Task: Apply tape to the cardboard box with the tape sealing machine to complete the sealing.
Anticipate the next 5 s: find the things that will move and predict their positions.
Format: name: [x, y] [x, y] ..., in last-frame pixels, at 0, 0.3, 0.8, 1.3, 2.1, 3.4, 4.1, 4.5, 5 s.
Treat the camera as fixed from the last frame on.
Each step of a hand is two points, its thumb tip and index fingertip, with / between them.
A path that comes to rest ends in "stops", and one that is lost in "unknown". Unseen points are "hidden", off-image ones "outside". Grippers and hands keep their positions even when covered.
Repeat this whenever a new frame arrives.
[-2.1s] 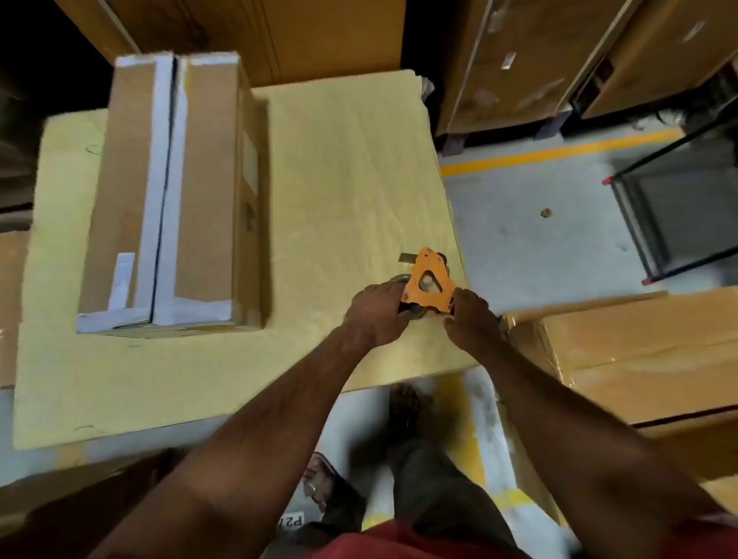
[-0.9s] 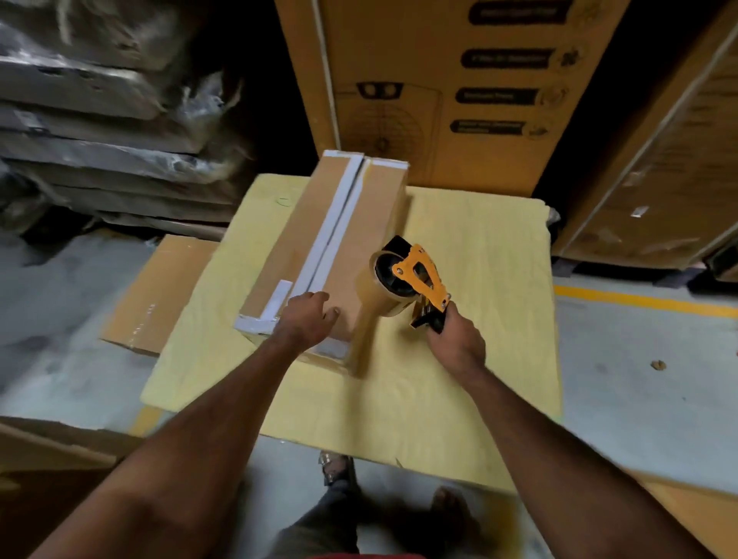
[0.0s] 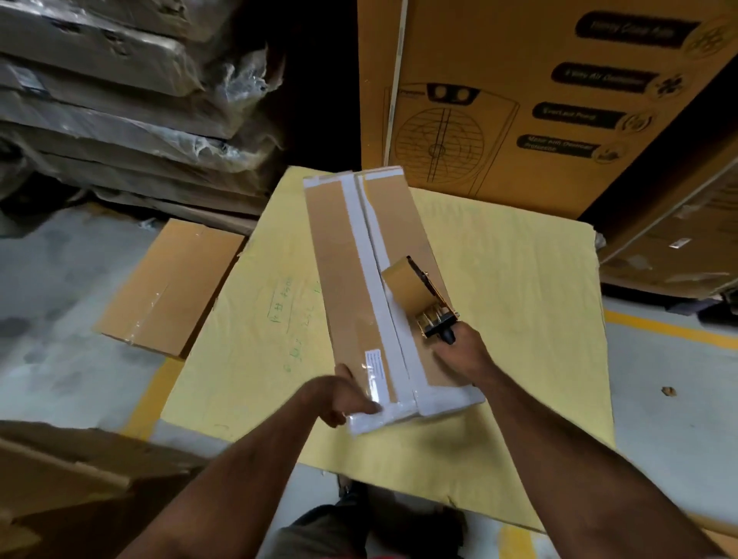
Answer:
long cardboard box with white tape: [381, 294] [382, 306] [392, 312] stops
orange tape dispenser with brown roll: [423, 300] [434, 304] [451, 289] [526, 266] [538, 227] [462, 205] [468, 210] [411, 182] [350, 182]
left hand: [382, 411]/[350, 383] [418, 428]/[409, 437] [373, 291]/[425, 301] [458, 272]/[477, 277] [486, 273]/[491, 268] [381, 252]/[398, 253] [394, 253]/[406, 267] [352, 231]/[366, 239] [313, 198]/[320, 195]
right hand: [437, 344]/[448, 345] [448, 351]/[454, 355] [460, 352]/[455, 360] [525, 349]/[514, 346] [511, 306]/[512, 314] [469, 291]/[465, 295] [468, 276]/[470, 296] [426, 245]/[422, 256] [362, 221]/[372, 232]

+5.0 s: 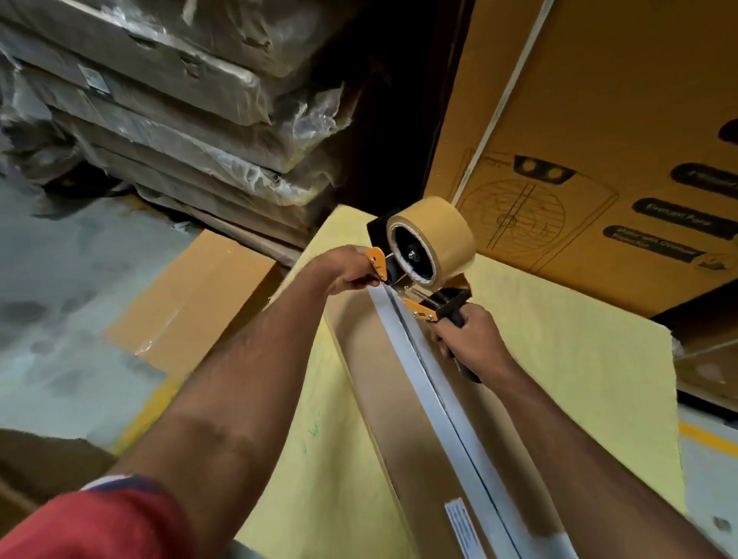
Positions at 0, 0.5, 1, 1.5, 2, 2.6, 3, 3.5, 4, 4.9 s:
long cardboard box with white tape: [438, 415] [438, 415] [438, 415] [438, 415] [438, 415] [438, 415] [438, 415] [438, 415] [438, 415] [429, 392]
orange tape dispenser with brown roll: [424, 271] [416, 285] [420, 313] [424, 304] [418, 312] [416, 323] [415, 314] [418, 330] [466, 423] [521, 518]
left hand: [371, 272]/[382, 273] [368, 235]/[364, 242] [368, 231]/[362, 237] [365, 227]/[362, 234] [365, 238]/[359, 244] [366, 248]/[357, 251] [382, 285]/[368, 249] [375, 297]/[368, 261] [409, 325]/[382, 296] [450, 437]/[432, 402]
right hand: [432, 320]/[441, 336] [419, 326]/[430, 338] [427, 362]/[426, 358] [422, 344]/[423, 349] [415, 348]/[417, 353] [416, 362]/[418, 361] [413, 352]/[415, 344] [425, 380]/[430, 382] [478, 480]/[483, 475] outside

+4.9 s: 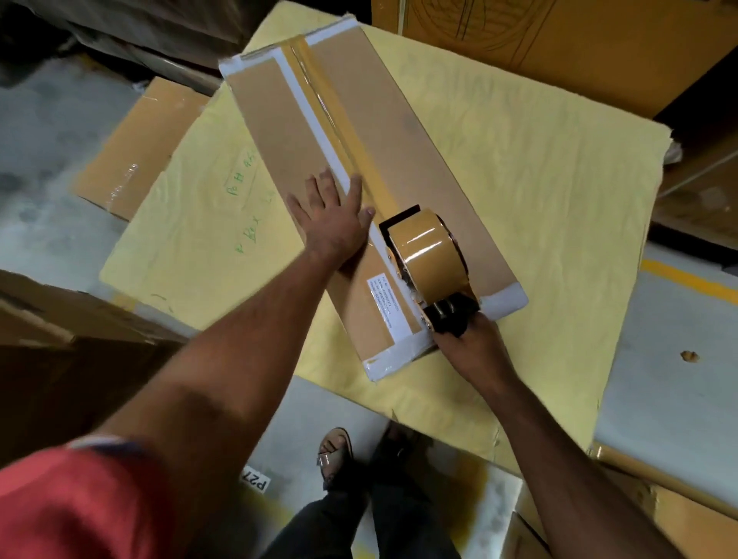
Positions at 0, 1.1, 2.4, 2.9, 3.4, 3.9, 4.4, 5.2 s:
long cardboard box with white tape: [367, 190] [370, 162] [379, 186] [379, 184] [379, 195] [379, 195] [374, 188] [368, 156]
orange tape dispenser with brown roll: [429, 269] [438, 336] [441, 357] [438, 381] [559, 389] [565, 390] [533, 387] [533, 387]
left hand: [368, 207]/[352, 175] [388, 325]/[374, 241] [386, 318]/[377, 243] [382, 317]/[377, 245] [363, 320]/[359, 259] [374, 324]/[361, 258] [405, 304]/[360, 264] [346, 249]/[339, 246]
right hand: [430, 324]/[439, 315] [432, 365]/[441, 382] [415, 383]/[420, 379] [403, 417]/[404, 424] [505, 418]/[509, 406] [509, 397]/[547, 388] [413, 293]/[419, 263] [390, 318]/[392, 281]

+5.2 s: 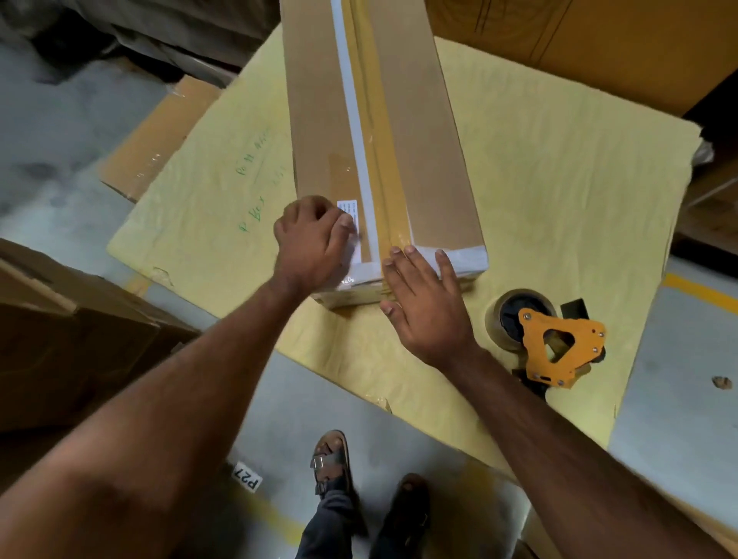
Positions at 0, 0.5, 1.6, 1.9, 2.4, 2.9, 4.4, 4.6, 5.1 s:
long cardboard box with white tape: [375, 133] [377, 144] [392, 189] [392, 189] [392, 189] [380, 159] [293, 171] [288, 172] [284, 176]
left hand: [345, 220]/[340, 221] [327, 212]/[317, 211] [334, 74]/[329, 70] [334, 74]/[329, 69] [333, 71]/[337, 66] [376, 174]/[372, 150] [390, 293]/[375, 244] [365, 261]/[372, 203] [418, 301]/[441, 241]
right hand: [385, 294]/[391, 258] [350, 163]/[364, 136] [327, 7]/outside [338, 19]/outside [362, 114]/[358, 92] [382, 132]/[373, 117] [397, 265]/[439, 225] [409, 252]/[445, 207] [450, 263]/[485, 255]

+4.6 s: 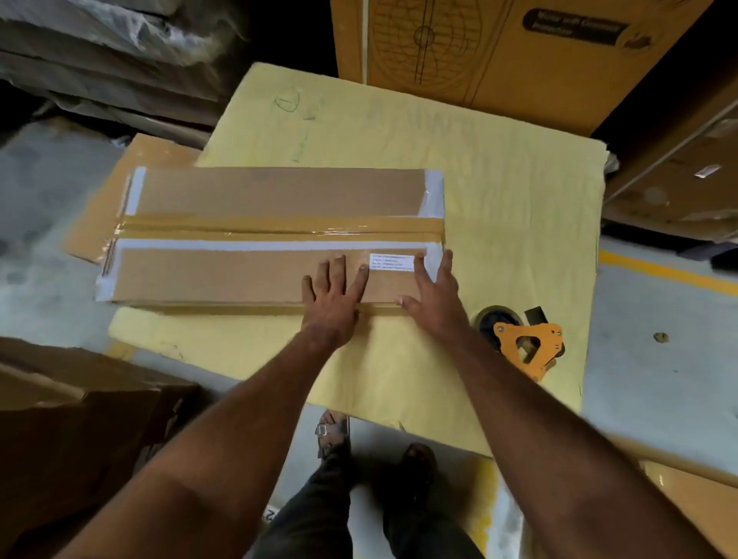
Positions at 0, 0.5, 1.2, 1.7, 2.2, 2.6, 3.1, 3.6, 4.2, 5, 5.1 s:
orange tape dispenser with brown roll: [522, 343] [522, 343] [533, 326] [544, 144] [480, 61] [479, 30] [484, 16] [514, 16] [491, 116] [467, 208] [465, 208]
left hand: [363, 310]/[361, 262] [415, 339]/[425, 286] [460, 407]/[446, 383] [432, 142]/[512, 187] [438, 87]/[453, 104] [418, 59]/[432, 79] [416, 82]/[417, 87] [374, 90]/[401, 145] [425, 131]/[429, 135] [435, 139]/[421, 145] [436, 140]/[422, 145]
right hand: [398, 297]/[421, 254] [435, 303]/[460, 290] [511, 380]/[533, 377] [513, 252]/[507, 261] [464, 164]/[457, 170] [444, 124]/[440, 128] [455, 112]/[450, 116] [480, 115]/[476, 117] [484, 192]/[480, 201] [452, 257]/[449, 270] [453, 258]/[450, 272]

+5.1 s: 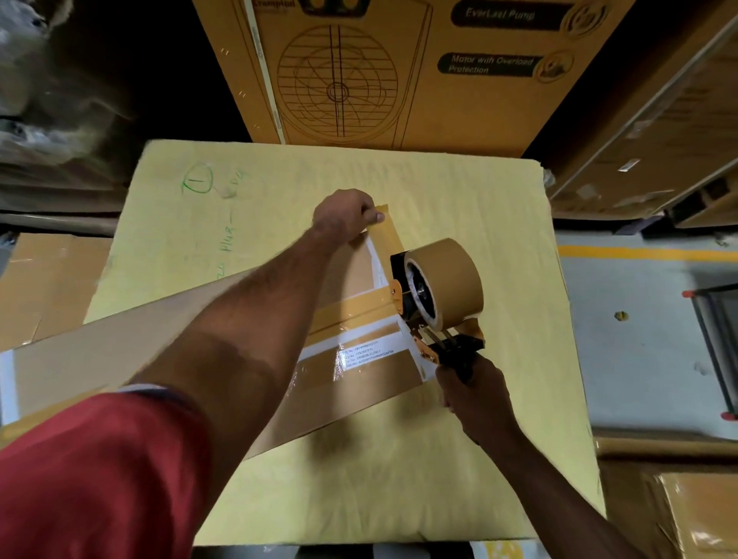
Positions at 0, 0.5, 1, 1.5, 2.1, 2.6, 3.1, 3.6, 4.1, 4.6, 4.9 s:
long cardboard box with white tape: [217, 363] [217, 363] [217, 363] [220, 364] [227, 359] [236, 361] [241, 363] [240, 366] [248, 370] stops
orange tape dispenser with brown roll: [438, 302] [434, 308] [438, 318] [472, 389] [473, 405] [464, 437] [444, 413] [459, 426] [537, 399] [547, 412] [547, 412]
left hand: [381, 212]/[368, 221] [372, 226]/[366, 232] [385, 251]/[370, 228] [394, 268]/[364, 235] [407, 395]/[409, 339] [407, 393]/[411, 339] [410, 389]/[412, 334] [408, 378]/[405, 326] [401, 379]/[402, 331] [409, 388]/[390, 330] [414, 377]/[394, 328]
right hand: [441, 369]/[440, 379] [431, 366]/[432, 378] [431, 374]/[434, 386] [468, 459]/[477, 473] [475, 482]/[479, 497] [467, 493]/[468, 493] [437, 463]/[436, 457] [450, 478]/[450, 485] [537, 467]/[553, 456] [414, 421]/[433, 386] [400, 389]/[429, 366]

